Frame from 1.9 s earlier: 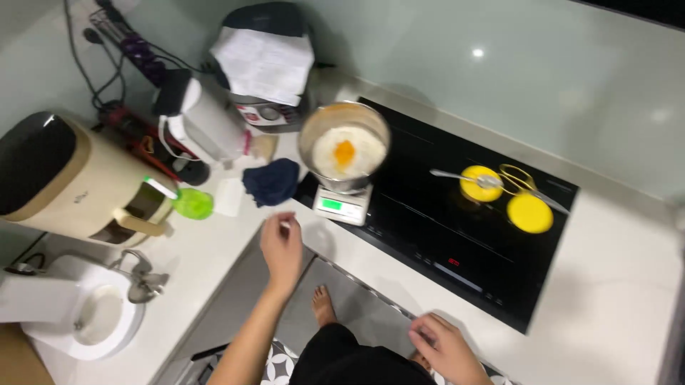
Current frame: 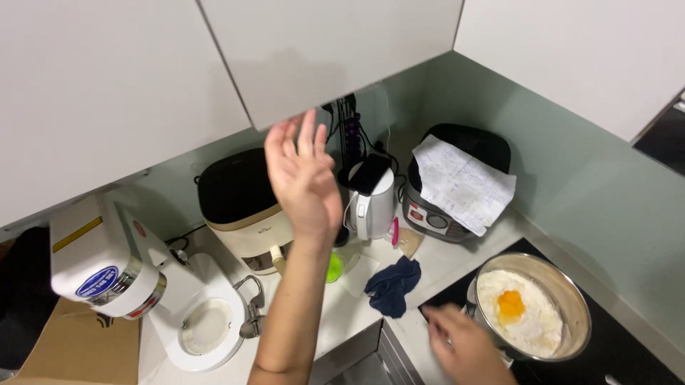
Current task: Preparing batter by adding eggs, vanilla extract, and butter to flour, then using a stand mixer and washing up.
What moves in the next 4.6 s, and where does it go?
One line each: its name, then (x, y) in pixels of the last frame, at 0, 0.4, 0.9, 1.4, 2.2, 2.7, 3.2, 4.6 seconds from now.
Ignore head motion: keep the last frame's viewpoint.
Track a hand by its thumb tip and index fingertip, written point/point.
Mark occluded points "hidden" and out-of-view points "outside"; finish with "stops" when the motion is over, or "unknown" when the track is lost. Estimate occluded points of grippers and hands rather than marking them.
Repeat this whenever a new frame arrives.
small gray vanilla extract bottle: hidden (252, 53) (301, 36) (520, 299) (525, 301) (520, 307) (514, 272) (529, 268)
white cabinet door: (332, 48) (551, 70) (591, 96) (403, 70) (403, 70) (403, 70) hidden hidden
left hand: (322, 162)/(286, 121) (378, 181)/(379, 150) (311, 64)/(290, 35) (495, 316)/(510, 285) (517, 321)/(524, 291) (508, 327)/(528, 302) (486, 265)/(504, 258) (499, 260)/(514, 258)
right hand: (435, 336)/(430, 315) (546, 199)/(586, 167) (589, 180)/(621, 159) (502, 328)/(527, 298) (541, 318)/(542, 296) (561, 305)/(538, 289) (560, 379)/outside outside

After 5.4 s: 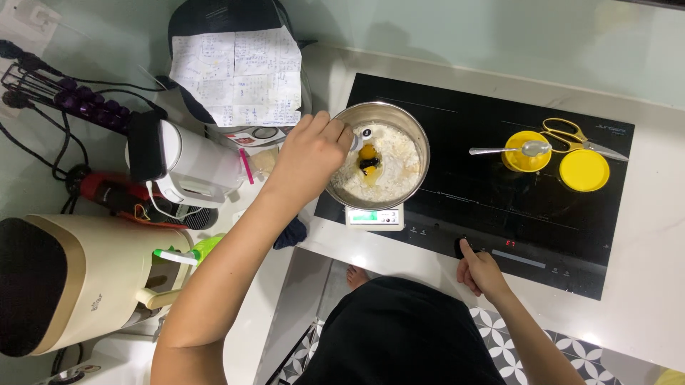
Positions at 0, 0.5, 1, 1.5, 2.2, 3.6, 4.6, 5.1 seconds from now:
small gray vanilla extract bottle: (355, 140) (358, 147) (344, 138) (338, 141) (370, 152) (369, 149) (375, 150) (364, 143)
left hand: (334, 148)/(345, 133) (336, 150)/(346, 139) (340, 152)/(339, 129) (352, 155)/(339, 127) (352, 153)/(358, 150) (348, 152)/(361, 143) (356, 153)/(365, 148) (354, 151)/(359, 134)

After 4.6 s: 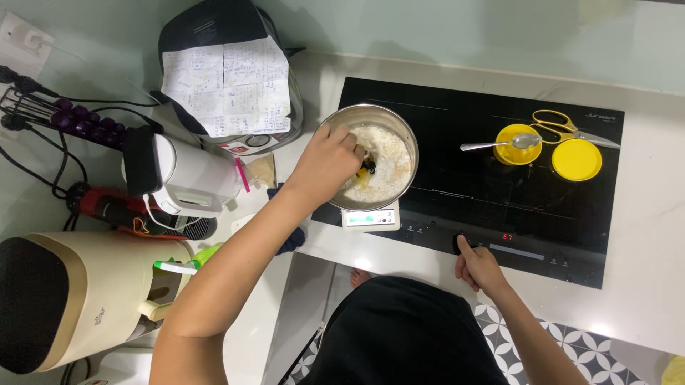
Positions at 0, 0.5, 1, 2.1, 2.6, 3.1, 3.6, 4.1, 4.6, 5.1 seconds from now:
small gray vanilla extract bottle: (362, 156) (350, 149) (351, 159) (362, 157) (360, 158) (359, 157) (360, 157) (360, 156) (319, 147) (327, 144)
left hand: (343, 160)/(352, 155) (341, 158)/(344, 142) (336, 159)/(346, 151) (344, 167)/(353, 160) (343, 169)/(351, 163) (341, 171)/(351, 163) (340, 170)/(354, 160) (338, 171)/(353, 160) (330, 151)/(325, 148) (330, 155)/(329, 143)

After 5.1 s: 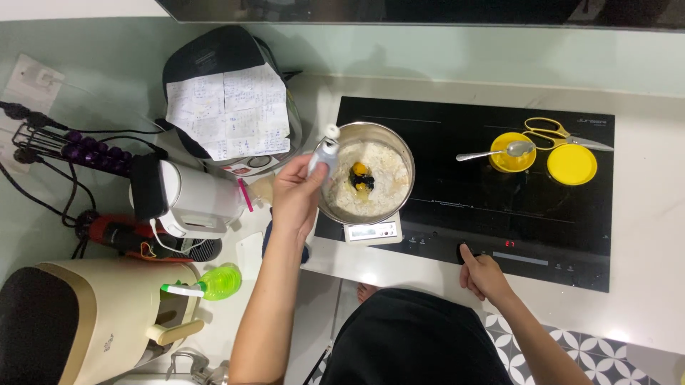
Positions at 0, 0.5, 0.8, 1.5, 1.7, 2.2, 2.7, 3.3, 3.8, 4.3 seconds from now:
small gray vanilla extract bottle: (323, 157) (345, 173) (352, 168) (351, 169) (354, 166) (356, 163) (355, 162) (355, 163) (357, 164) hidden
left hand: (327, 168)/(325, 157) (349, 181)/(345, 166) (331, 175)/(343, 164) (335, 172)/(344, 163) (336, 174)/(345, 165) (338, 172)/(347, 163) (335, 171)/(346, 162) (337, 168)/(345, 161) (338, 171)/(347, 164) (340, 168)/(350, 157)

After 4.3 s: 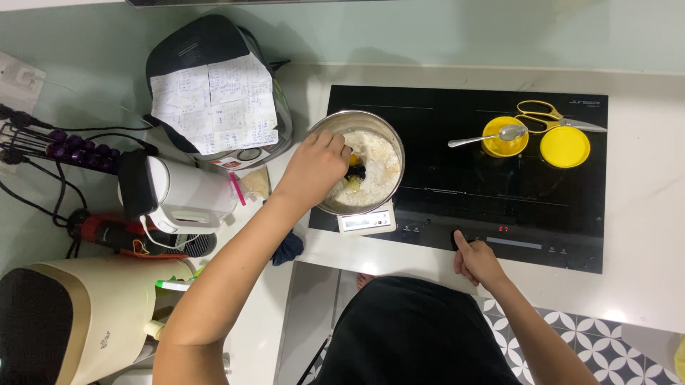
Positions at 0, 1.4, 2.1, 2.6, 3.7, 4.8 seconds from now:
small gray vanilla extract bottle: hidden (319, 152) (527, 325) outside hidden hidden
dark blue cloth: (287, 248) (287, 248) hidden hidden (286, 228) (311, 249)
left hand: (329, 163)/(339, 153) (312, 159)/(318, 158) (511, 319)/(537, 314) outside (295, 260)/(282, 245) (281, 262)/(277, 259)
right hand: (457, 231)/(460, 271) (546, 303)/(544, 319) (659, 381)/outside outside (445, 298)/(440, 284) (316, 255)/(313, 238)

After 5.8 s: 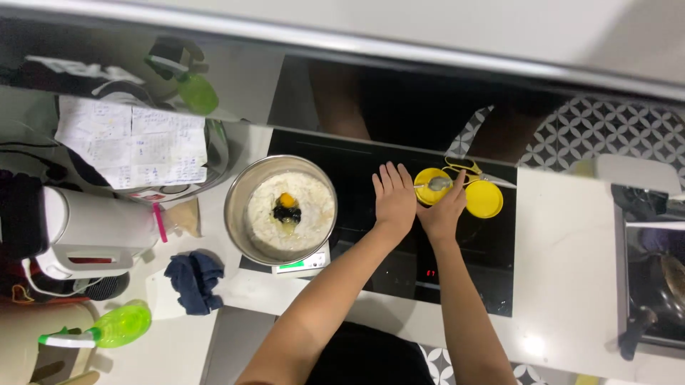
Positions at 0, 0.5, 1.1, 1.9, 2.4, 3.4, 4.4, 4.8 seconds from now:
metal spoon: (427, 185) (392, 195) (229, 239) (203, 218) (217, 224) (259, 222) (208, 215) (231, 214)
yellow butter tub: (433, 186) (455, 187) (251, 226) (312, 151) (303, 176) (260, 189) (304, 161) (308, 169)
left hand: (406, 196)/(401, 167) (381, 224)/(386, 205) (217, 295)/(215, 255) (198, 250)/(202, 226) (218, 263)/(216, 235) (244, 246)/(253, 234) (205, 266)/(203, 232) (228, 254)/(228, 224)
right hand: (408, 199)/(464, 171) (444, 205)/(460, 168) (289, 181)/(251, 178) (349, 127)/(331, 113) (347, 154)/(321, 135) (293, 155)/(270, 149) (345, 137)/(316, 132) (351, 133)/(316, 136)

